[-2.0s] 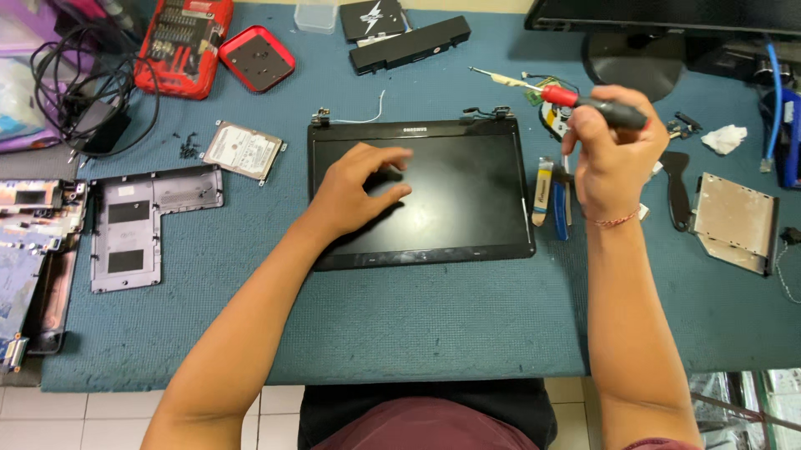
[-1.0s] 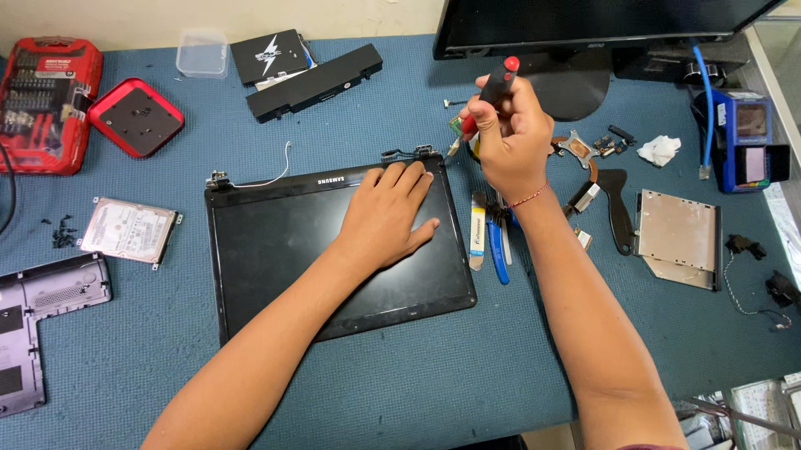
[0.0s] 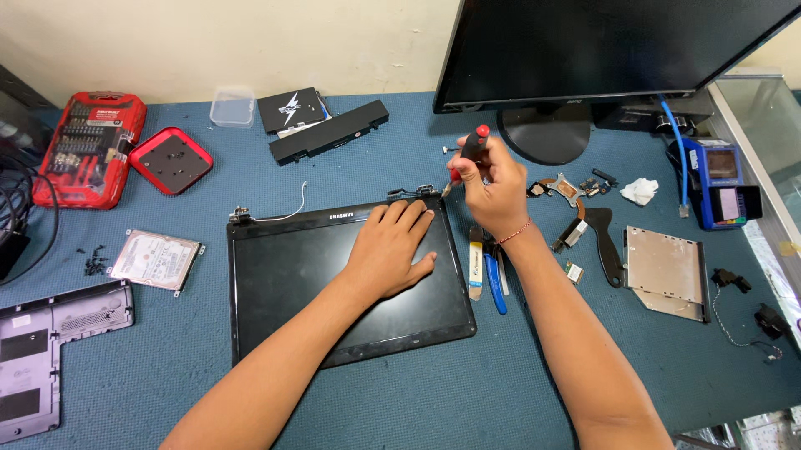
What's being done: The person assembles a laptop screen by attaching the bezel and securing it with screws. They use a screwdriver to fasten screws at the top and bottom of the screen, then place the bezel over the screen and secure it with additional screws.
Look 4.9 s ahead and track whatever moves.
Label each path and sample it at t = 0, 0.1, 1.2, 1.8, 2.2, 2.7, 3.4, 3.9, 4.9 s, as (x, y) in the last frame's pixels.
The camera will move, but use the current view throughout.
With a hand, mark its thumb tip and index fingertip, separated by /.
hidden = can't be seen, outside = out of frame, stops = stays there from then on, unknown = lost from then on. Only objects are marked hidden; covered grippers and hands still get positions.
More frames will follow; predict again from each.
left hand: (433, 256)/(430, 215) (432, 256)/(430, 215) (462, 136)/(494, 116) (489, 145)/(484, 107) (464, 128)/(486, 112) (485, 150)/(479, 125) (484, 152)/(491, 129) (476, 142)/(492, 133) (466, 150)/(500, 144)
right hand: (456, 155)/(460, 143) (455, 156)/(459, 145) (461, 176)/(459, 159) (452, 173)/(475, 169) (451, 167)/(448, 152) (445, 176)/(461, 156) (456, 176)/(465, 162) (451, 176)/(450, 165) (453, 184)/(455, 173)

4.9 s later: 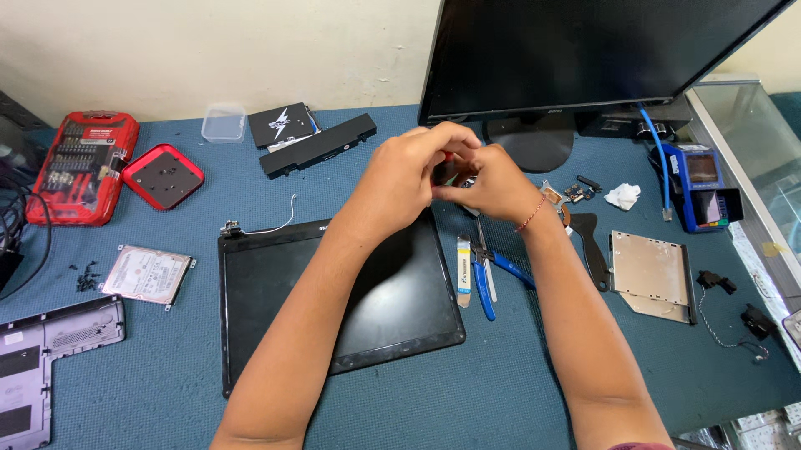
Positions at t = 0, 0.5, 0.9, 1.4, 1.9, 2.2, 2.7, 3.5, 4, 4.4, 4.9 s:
red and black screwdriver: (442, 169) (495, 145) (528, 126) (582, 107) (595, 124) (594, 130) (568, 140) (320, 178) (192, 190) (199, 200) (201, 200)
left hand: (446, 157)/(477, 151) (433, 188)/(434, 179) (462, 151)/(457, 146) (446, 123)/(452, 114) (442, 120)/(453, 113) (443, 121)/(453, 113) (437, 115)/(446, 110) (178, 227)/(169, 208) (230, 263)/(218, 234) stops
right hand: (437, 191)/(439, 180) (467, 137)/(500, 143) (492, 119)/(527, 130) (592, 79)/(607, 102) (592, 97)/(619, 118) (588, 103)/(621, 123) (527, 134)/(579, 133) (309, 186)/(316, 168) (182, 202)/(182, 187) (191, 210)/(189, 194) (193, 211)/(191, 192)

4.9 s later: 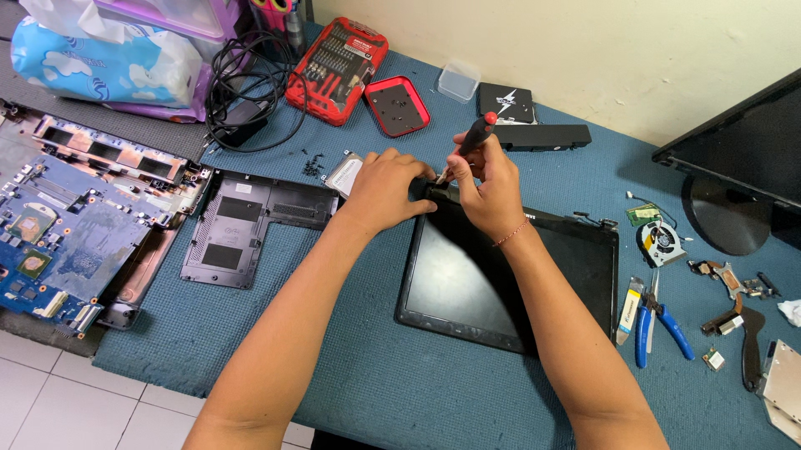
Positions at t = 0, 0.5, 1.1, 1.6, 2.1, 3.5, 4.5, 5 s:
left hand: (434, 210)/(430, 178) (436, 119)/(458, 114) (474, 123)/(489, 122) (477, 130)/(480, 118) (468, 128)/(488, 129) (447, 133)/(489, 125) (468, 152)/(477, 150) (481, 152)/(481, 148)
right hand: (453, 156)/(457, 139) (441, 163)/(458, 151) (451, 166)/(452, 135) (438, 164)/(449, 157) (448, 170)/(462, 161) (446, 167)/(450, 167) (435, 175)/(453, 161) (432, 171)/(458, 160)

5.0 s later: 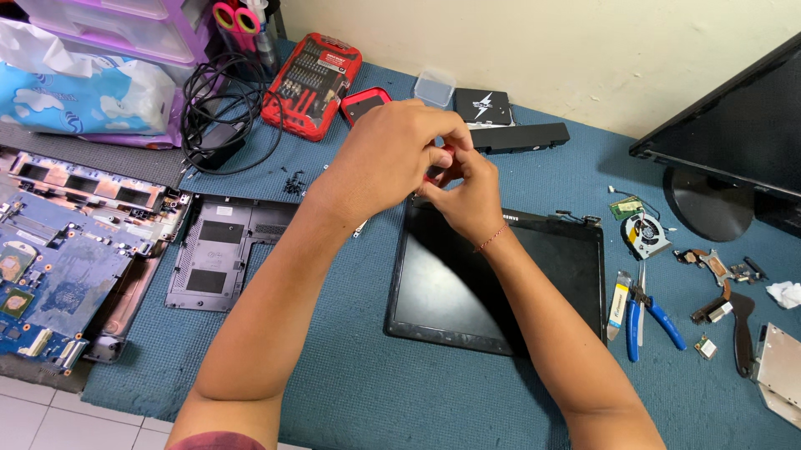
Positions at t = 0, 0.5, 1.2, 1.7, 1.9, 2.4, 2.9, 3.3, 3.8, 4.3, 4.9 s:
red and black screwdriver: (437, 169) (446, 157) (440, 170) (454, 176) (495, 179) (611, 189) (662, 243) (727, 266) outside outside outside
left hand: (453, 160)/(452, 157) (444, 167)/(469, 148) (460, 167)/(471, 142) (461, 177)/(482, 166) (474, 180)/(487, 180) (515, 196)/(542, 183) (422, 218)/(423, 188) (430, 221)/(428, 186) (423, 225)/(428, 190) (458, 250)/(462, 203) (501, 382)/(518, 336)
right hand: (410, 179)/(435, 167) (426, 174)/(445, 168) (407, 182)/(429, 177) (423, 173)/(427, 175) (419, 180)/(431, 162) (585, 163)/(569, 164) (642, 250)/(650, 237) (724, 277)/(723, 264) (800, 357)/outside outside outside

